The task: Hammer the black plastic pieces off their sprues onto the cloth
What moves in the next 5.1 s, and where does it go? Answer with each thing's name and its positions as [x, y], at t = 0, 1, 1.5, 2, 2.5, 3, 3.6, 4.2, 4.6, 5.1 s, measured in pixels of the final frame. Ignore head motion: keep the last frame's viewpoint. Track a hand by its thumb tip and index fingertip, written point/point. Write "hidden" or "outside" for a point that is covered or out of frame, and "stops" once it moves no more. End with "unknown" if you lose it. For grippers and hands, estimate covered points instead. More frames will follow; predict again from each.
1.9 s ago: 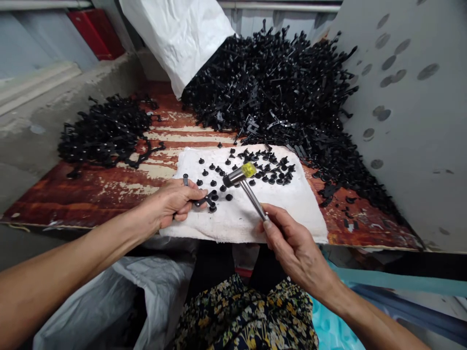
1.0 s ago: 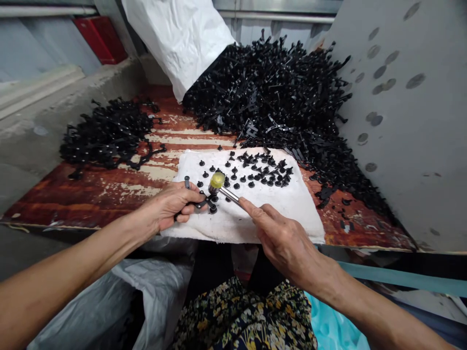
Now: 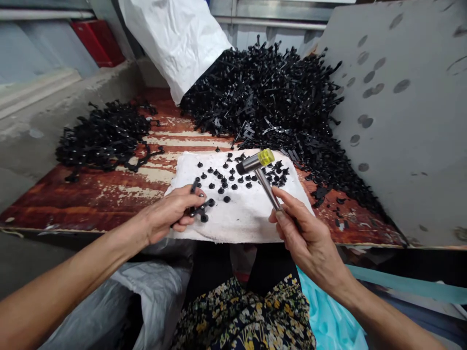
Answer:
small steel mallet with yellow and black tips: [266, 184] [267, 188] [266, 187] [256, 195] [248, 193] [248, 193] [242, 185] [247, 187] [268, 181] [265, 181]
black branched plastic piece: [198, 206] [218, 215] [218, 216] [214, 216] [212, 214] [213, 215] [230, 234] [210, 226] [204, 207] [206, 205]
left hand: [208, 202]/[203, 198] [237, 202]/[219, 211] [235, 203]/[218, 211] [227, 202]/[220, 210] [222, 201]/[219, 209] [224, 202]/[217, 208] [246, 231]/[238, 232] [236, 201]/[219, 213] [219, 187]/[219, 199] [220, 188]/[218, 200]
right hand: [278, 215]/[267, 188] [280, 211]/[270, 192] [280, 211]/[270, 193] [277, 221]/[260, 199] [277, 224]/[257, 198] [281, 225]/[258, 196] [246, 212]/[249, 211] [246, 214]/[246, 218] [262, 202]/[264, 210] [262, 203]/[262, 211]

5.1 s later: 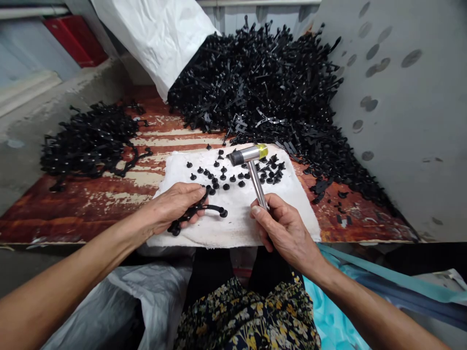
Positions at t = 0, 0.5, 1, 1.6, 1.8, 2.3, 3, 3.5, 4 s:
small steel mallet with yellow and black tips: [255, 180] [254, 180] [254, 181] [242, 186] [231, 190] [230, 188] [228, 176] [225, 182] [249, 172]
black branched plastic piece: [193, 210] [193, 209] [193, 208] [193, 209] [192, 209] [191, 213] [188, 211] [186, 209] [182, 207]
left hand: [208, 189]/[206, 204] [209, 189]/[206, 203] [209, 189]/[208, 202] [209, 190]/[208, 203] [207, 191]/[207, 202] [212, 197]/[208, 207] [213, 203]/[203, 208] [215, 202]/[201, 209] [207, 198]/[197, 202]
right hand: [252, 205]/[253, 213] [253, 207]/[253, 214] [253, 207]/[253, 215] [252, 211]/[243, 206] [253, 217]/[233, 191] [257, 217]/[233, 189] [259, 211]/[234, 181] [261, 213]/[231, 188] [265, 197]/[254, 179]

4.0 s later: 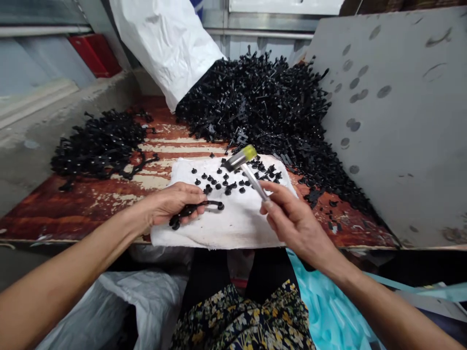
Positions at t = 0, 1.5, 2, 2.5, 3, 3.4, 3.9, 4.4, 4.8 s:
small steel mallet with yellow and black tips: [252, 179] [297, 179] [298, 177] [303, 185] [316, 209] [289, 222] [254, 221] [284, 204] [282, 203]
black branched plastic piece: hidden hidden [230, 130] [276, 211] [273, 204] [254, 221] [236, 224] [219, 203] [219, 202]
right hand: [265, 202]/[256, 186] [289, 189]/[288, 188] [296, 187]/[289, 187] [297, 193]/[290, 205] [291, 212]/[295, 222] [271, 230]/[272, 240] [242, 235]/[245, 242] [270, 215]/[271, 224] [269, 214]/[270, 223]

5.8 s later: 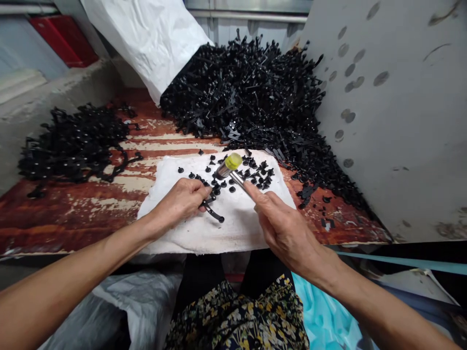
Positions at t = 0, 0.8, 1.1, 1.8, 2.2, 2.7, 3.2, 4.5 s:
small steel mallet with yellow and black tips: [240, 180] [231, 185] [230, 187] [247, 177] [270, 177] [273, 178] [271, 178] [263, 181]
black branched plastic piece: [207, 204] [205, 207] [204, 207] [225, 210] [216, 193] [218, 189] [219, 189] [219, 194]
left hand: [210, 190]/[201, 200] [210, 194]/[206, 204] [212, 196]/[206, 206] [241, 207]/[229, 208] [224, 187]/[219, 190] [224, 186]/[218, 187] stops
right hand: [265, 214]/[242, 185] [261, 212]/[235, 186] [260, 214]/[237, 188] [245, 195]/[248, 199] [270, 196]/[269, 201] [273, 196]/[270, 203] [272, 197]/[268, 200] [283, 209]/[264, 183]

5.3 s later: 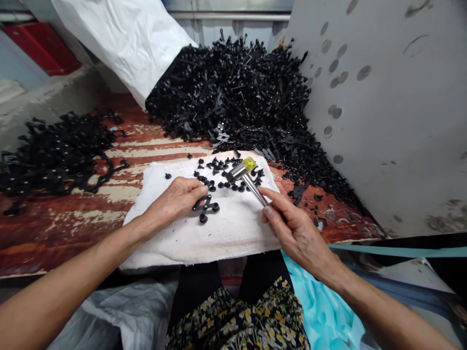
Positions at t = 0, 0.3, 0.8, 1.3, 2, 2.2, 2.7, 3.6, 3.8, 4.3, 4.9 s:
small steel mallet with yellow and black tips: [252, 186] [252, 186] [252, 186] [252, 186] [251, 187] [249, 188] [226, 182] [227, 178] [227, 172] [222, 184] [240, 172]
left hand: [210, 191]/[201, 203] [210, 190]/[201, 204] [208, 189]/[201, 202] [209, 188]/[200, 201] [209, 189]/[198, 201] [207, 189]/[196, 201] [204, 190]/[194, 201] [205, 190]/[194, 201] [205, 190]/[194, 201] [205, 192]/[192, 201] [211, 195]/[198, 207]
right hand: [267, 209]/[254, 190] [268, 209]/[254, 190] [268, 210]/[254, 191] [267, 210]/[254, 191] [267, 209]/[254, 190] [264, 210]/[250, 190] [251, 203]/[231, 181] [253, 202]/[233, 180] [253, 201]/[231, 177] [255, 202]/[230, 178] [247, 195]/[238, 184]

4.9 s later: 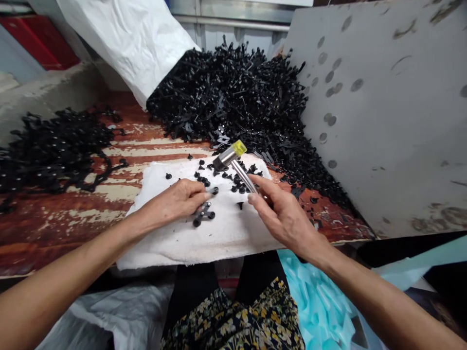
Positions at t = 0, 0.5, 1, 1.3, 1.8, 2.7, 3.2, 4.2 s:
small steel mallet with yellow and black tips: [242, 174] [258, 176] [272, 209] [261, 205] [255, 200] [258, 187] stops
black branched plastic piece: [202, 209] [226, 206] [186, 233] [198, 235] [206, 223] [206, 215] stops
small black plastic stud: [240, 205] [240, 205] [240, 205] [235, 202] [230, 199] [226, 198] stops
left hand: [214, 196]/[200, 207] [214, 196]/[211, 213] [213, 213]/[199, 226] [223, 220]/[209, 233] [229, 211]/[218, 221] [230, 204]/[219, 213] [231, 204]/[218, 214] [225, 205]/[211, 219]
right hand: [249, 195]/[239, 185] [247, 195]/[251, 197] [290, 226]/[276, 215] [280, 220]/[264, 209] [274, 216]/[260, 203] [271, 206]/[261, 195] [272, 206]/[262, 195] [270, 208]/[258, 195]

